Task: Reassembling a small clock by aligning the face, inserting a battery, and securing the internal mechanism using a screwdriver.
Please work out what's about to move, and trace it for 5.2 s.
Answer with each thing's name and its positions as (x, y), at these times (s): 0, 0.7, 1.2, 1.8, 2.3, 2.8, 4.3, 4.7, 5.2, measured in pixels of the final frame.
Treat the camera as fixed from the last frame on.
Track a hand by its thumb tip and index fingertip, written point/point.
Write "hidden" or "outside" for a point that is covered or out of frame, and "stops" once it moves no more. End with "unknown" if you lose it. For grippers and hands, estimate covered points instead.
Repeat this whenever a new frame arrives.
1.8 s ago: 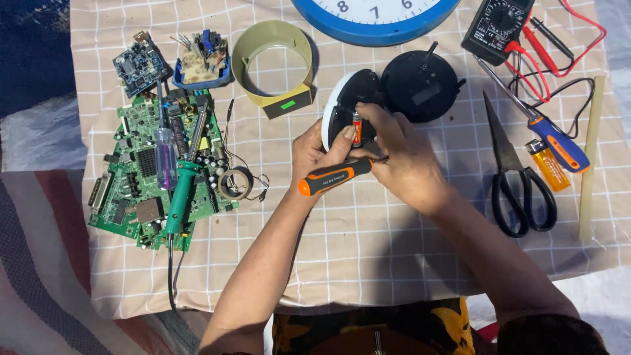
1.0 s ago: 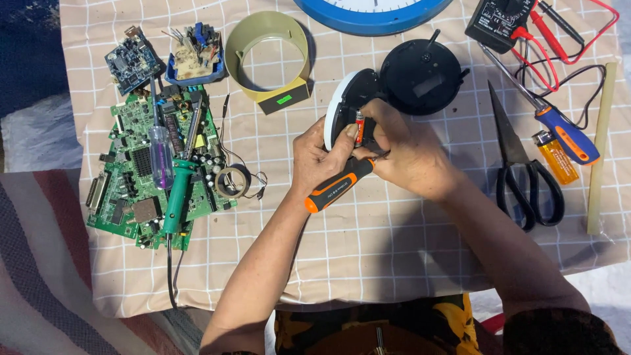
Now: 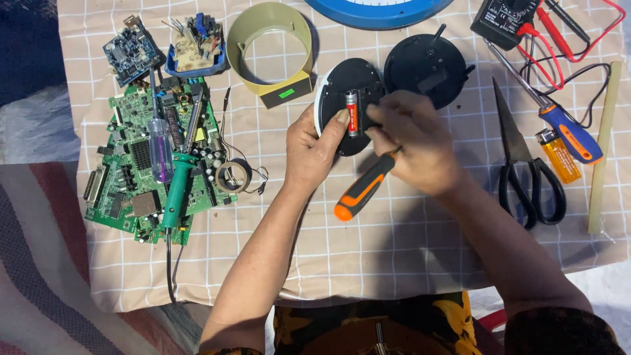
round black clock mechanism with white face: (350, 105) (344, 106) (352, 111) (350, 109) (356, 104) (362, 98) (333, 90) stops
orange and black screwdriver: (385, 164) (361, 168) (370, 155) (364, 168) (391, 166) (431, 81) (478, 110) (470, 118) (475, 96)
red AA battery: (352, 113) (351, 113) (359, 119) (359, 127) (362, 116) (352, 109) (328, 108) (338, 111) (335, 111)
left hand: (340, 113)/(344, 109) (340, 113)/(342, 113) (348, 120)/(349, 117) (351, 126)/(349, 119) (351, 120)/(352, 115) (346, 107)/(341, 86) (295, 91)/(320, 76) (305, 95)/(318, 79) (303, 95)/(318, 81)
right hand: (372, 124)/(369, 111) (357, 130)/(352, 119) (377, 113)/(363, 104) (355, 138)/(357, 109) (386, 126)/(384, 119) (399, 90)/(399, 102) (413, 106)/(423, 101) (405, 112)/(414, 107) (421, 98)/(427, 95)

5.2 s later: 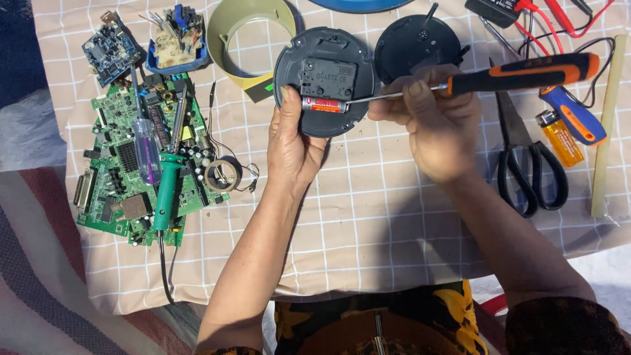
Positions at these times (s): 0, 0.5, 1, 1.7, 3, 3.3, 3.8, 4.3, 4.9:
round black clock mechanism with white face: (324, 83) (328, 83) (327, 83) (326, 83) (290, 73) (282, 68) (307, 75) (336, 95) (347, 88)
orange and black screwdriver: (470, 83) (462, 112) (467, 82) (469, 72) (468, 64) (391, 72) (402, 51) (409, 65) (410, 65)
red AA battery: (323, 105) (332, 107) (330, 108) (335, 109) (398, 70) (389, 89) (381, 93) stops
left hand: (288, 89)/(304, 73) (297, 95)/(304, 69) (299, 94)/(309, 75) (292, 91)/(305, 71) (257, 84)/(267, 60) (245, 81)/(263, 59) (267, 83)/(290, 64) (287, 89)/(318, 71) (308, 94)/(324, 87)
right hand: (412, 87)/(419, 84) (393, 105)/(401, 103) (409, 87)/(416, 85) (418, 80)/(418, 84) (403, 86)/(409, 74) (391, 96)/(415, 99) (402, 80)/(412, 81) (391, 90)/(393, 81) (393, 85)/(390, 78)

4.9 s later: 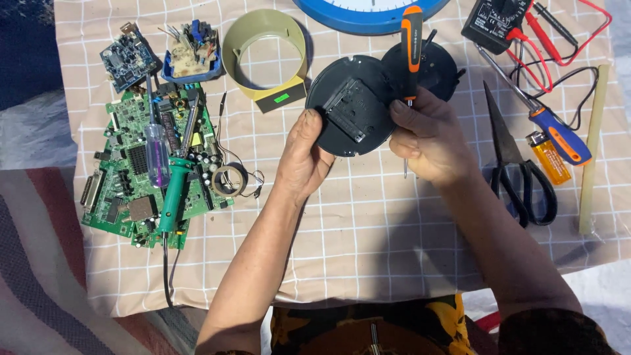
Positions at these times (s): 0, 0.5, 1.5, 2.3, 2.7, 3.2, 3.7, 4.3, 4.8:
round black clock mechanism with white face: (352, 106) (345, 107) (338, 115) (338, 117) (339, 117) (339, 117) (356, 127) stops
orange and black screwdriver: (410, 87) (400, 95) (413, 128) (374, 144) (402, 119) (376, 141) (400, 124) (383, 139) (385, 135)
left hand: (316, 109)/(331, 104) (325, 106)/(337, 102) (321, 100)/(335, 104) (331, 106)/(342, 104) (326, 101)/(335, 108) (335, 107)/(342, 107) (353, 112)/(359, 116) (352, 125)/(357, 123) (351, 118)/(364, 117)
right hand: (394, 104)/(392, 98) (384, 109)/(385, 109) (374, 123)/(376, 116) (364, 129)/(360, 130) (375, 122)/(375, 118) (366, 129)/(364, 130) (381, 120)/(384, 114) (369, 128)/(373, 123) (372, 124)/(372, 120)

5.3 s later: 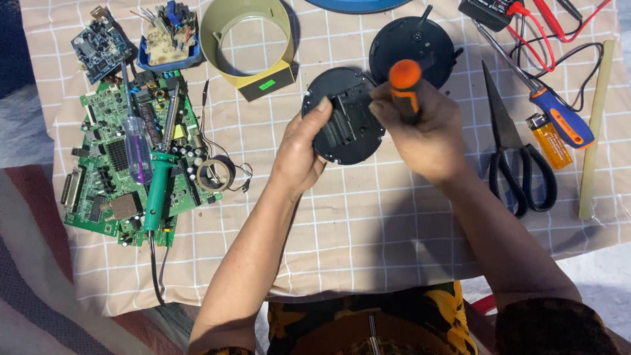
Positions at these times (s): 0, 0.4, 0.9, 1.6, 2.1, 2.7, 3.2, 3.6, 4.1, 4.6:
round black clock mechanism with white face: (344, 115) (346, 117) (350, 119) (348, 119) (332, 108) stops
orange and black screwdriver: (407, 101) (380, 126) (410, 97) (389, 109) (384, 120) (383, 121) (366, 127) (375, 127) (374, 124) (367, 135)
left hand: (330, 99)/(341, 103) (343, 99)/(356, 108) (334, 100)/(347, 111) (343, 98)/(354, 112) (307, 85)/(328, 94) (310, 86)/(328, 98) (314, 91)/(334, 99) (313, 82)/(333, 98) (311, 84)/(332, 94) (307, 83)/(327, 95)
right hand: (379, 102)/(377, 97) (365, 111)/(363, 109) (375, 98)/(377, 104) (381, 109)/(380, 105) (361, 119)/(366, 112) (359, 118)/(363, 111) (358, 120)/(363, 122) (361, 117)/(360, 113) (361, 122)/(369, 124) (361, 122)/(361, 122)

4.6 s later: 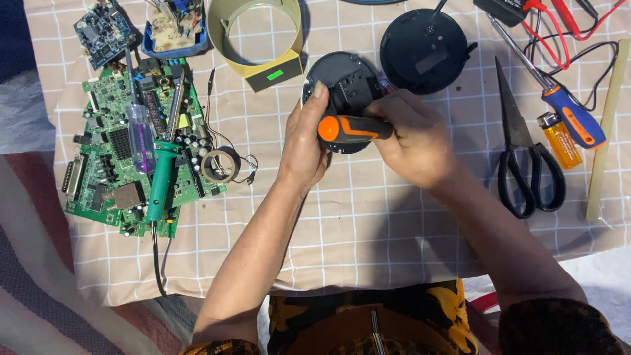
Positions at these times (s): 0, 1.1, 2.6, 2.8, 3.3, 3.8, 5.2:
round black clock mechanism with white face: (341, 101) (347, 105) (340, 99) (340, 100) (339, 99) (335, 89) (361, 94)
orange and black screwdriver: (375, 129) (394, 105) (372, 126) (366, 126) (368, 117) (409, 71) (441, 64)
left hand: (317, 73)/(336, 87) (325, 79)/(348, 96) (316, 64)/(338, 85) (318, 66)/(339, 86) (316, 75)/(338, 89) (286, 71)/(322, 63) (320, 80)/(318, 55)
right hand: (368, 115)/(368, 115) (379, 104)/(396, 115) (365, 116)/(367, 117) (365, 115)/(370, 118) (364, 114)/(365, 114) (383, 80)/(383, 85) (420, 69)/(408, 83)

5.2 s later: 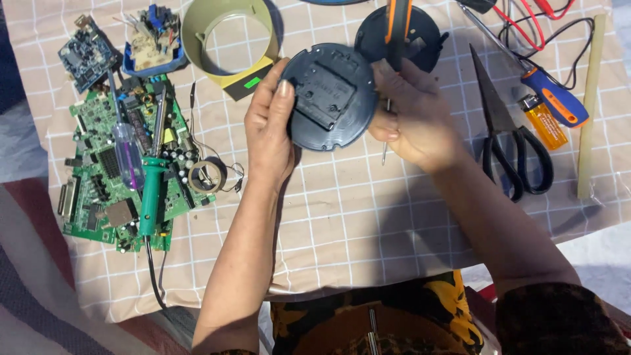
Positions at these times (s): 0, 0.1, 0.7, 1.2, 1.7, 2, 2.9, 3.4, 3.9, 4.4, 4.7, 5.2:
round black clock mechanism with white face: (328, 97) (325, 96) (318, 98) (316, 100) (318, 101) (319, 101) (276, 84) (289, 90) (312, 86) (305, 78) stops
orange and black screwdriver: (394, 61) (394, 59) (377, 70) (374, 72) (376, 72) (376, 70) (461, 41) (450, 49) stops
left hand: (287, 87)/(284, 62) (284, 86)/(280, 58) (267, 87)/(266, 61) (269, 93)/(266, 68) (268, 95)/(267, 71) (277, 88)/(296, 78) (225, 78)/(250, 61) (235, 81)/(257, 61) (261, 85)/(272, 74) (264, 81)/(269, 73) (269, 83)/(270, 76) (277, 86)/(273, 77)
right hand: (381, 68)/(372, 82) (381, 68)/(383, 91) (367, 102)/(374, 94) (374, 107)/(374, 100) (369, 95)/(381, 99) (371, 95)/(366, 90) (468, 55)/(470, 39) (359, 87)/(353, 69) (349, 89)/(352, 101) (342, 90)/(334, 82) (338, 88)/(334, 81) (335, 89)/(329, 80)

